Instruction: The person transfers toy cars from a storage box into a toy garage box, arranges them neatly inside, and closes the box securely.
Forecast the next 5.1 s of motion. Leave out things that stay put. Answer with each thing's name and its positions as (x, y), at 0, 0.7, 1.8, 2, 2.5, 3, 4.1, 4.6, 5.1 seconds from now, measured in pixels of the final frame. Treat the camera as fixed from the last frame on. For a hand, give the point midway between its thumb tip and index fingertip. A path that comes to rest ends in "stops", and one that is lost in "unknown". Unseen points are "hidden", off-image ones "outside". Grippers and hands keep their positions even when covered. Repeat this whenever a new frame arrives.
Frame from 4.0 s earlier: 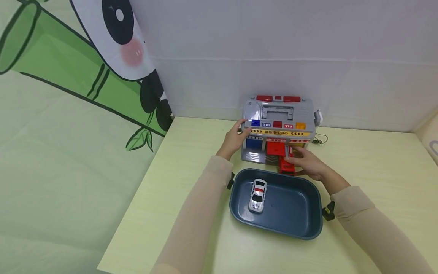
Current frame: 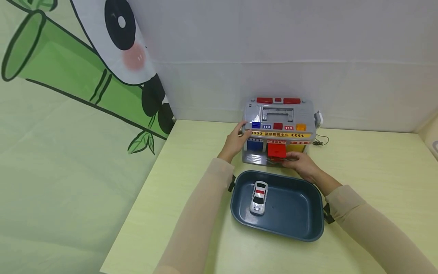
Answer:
right hand: (275, 161) (275, 154) (276, 151) (276, 147) (277, 137) (276, 134) (278, 138) (279, 142) (281, 144)

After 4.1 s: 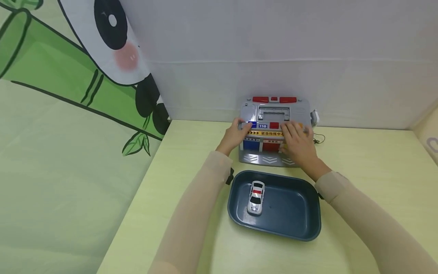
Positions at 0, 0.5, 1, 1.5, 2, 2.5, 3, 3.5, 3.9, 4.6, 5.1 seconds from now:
left hand: (242, 122) (241, 123) (242, 123) (242, 123) (242, 124) (239, 126) (236, 135) (240, 156) (250, 178) (256, 191) (255, 193)
right hand: (275, 137) (276, 141) (278, 143) (280, 143) (289, 132) (292, 129) (293, 129) stops

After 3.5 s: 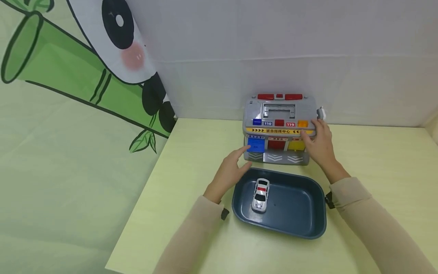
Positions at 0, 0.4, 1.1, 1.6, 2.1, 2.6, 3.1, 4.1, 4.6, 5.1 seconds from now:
white toy police car: (261, 195) (261, 195) (262, 195) (263, 198) (264, 204) (265, 206) (265, 203) (253, 180) (246, 169) (243, 164)
left hand: (244, 154) (255, 176) (261, 189) (260, 191) (260, 197) (261, 200) (262, 197) (248, 171) (240, 161) (237, 156)

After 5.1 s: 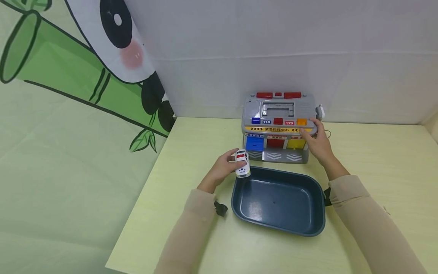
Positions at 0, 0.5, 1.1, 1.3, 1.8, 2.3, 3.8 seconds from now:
white toy police car: (242, 163) (246, 158) (251, 157) (252, 156) (254, 155) (255, 153) hidden
left hand: (236, 155) (241, 150) (243, 150) (244, 149) (243, 146) (245, 148) (240, 131)

